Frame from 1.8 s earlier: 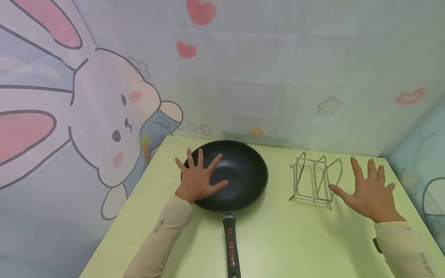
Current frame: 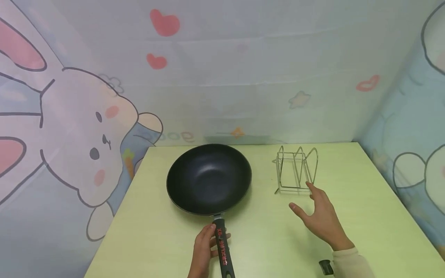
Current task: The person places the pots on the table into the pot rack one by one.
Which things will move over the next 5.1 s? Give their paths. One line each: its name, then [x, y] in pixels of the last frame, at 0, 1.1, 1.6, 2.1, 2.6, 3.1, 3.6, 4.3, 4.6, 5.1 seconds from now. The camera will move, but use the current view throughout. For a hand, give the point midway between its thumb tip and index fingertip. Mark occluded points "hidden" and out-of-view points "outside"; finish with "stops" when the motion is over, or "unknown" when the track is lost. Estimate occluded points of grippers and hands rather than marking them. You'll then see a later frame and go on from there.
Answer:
black wok with long handle: [209, 180] [209, 181] [209, 181] [210, 181] [211, 181] [214, 178] [215, 157] [219, 146] [220, 143] [230, 133]
left hand: [216, 217] [225, 221] [227, 221] [227, 221] [228, 222] [231, 218] [232, 205] [237, 197] [240, 197] [254, 197]
right hand: [293, 189] [257, 217] [231, 250] [226, 256] [225, 255] [226, 252] [231, 243] [236, 236] [239, 236] [248, 234]

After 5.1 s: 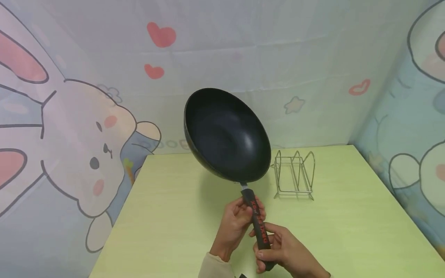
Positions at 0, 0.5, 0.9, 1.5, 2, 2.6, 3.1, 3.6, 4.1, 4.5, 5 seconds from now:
black wok with long handle: [228, 137] [235, 125] [247, 120] [271, 115] [298, 117] [304, 127] [311, 129] [321, 134] [322, 144] [317, 147] [318, 150]
left hand: [254, 200] [265, 196] [268, 192] [286, 187] [309, 191] [316, 197] [318, 198] [322, 200] [321, 204] [319, 207] [317, 208]
right hand: [249, 237] [258, 228] [259, 224] [278, 218] [301, 221] [310, 224] [312, 226] [315, 228] [311, 233] [310, 236] [310, 237]

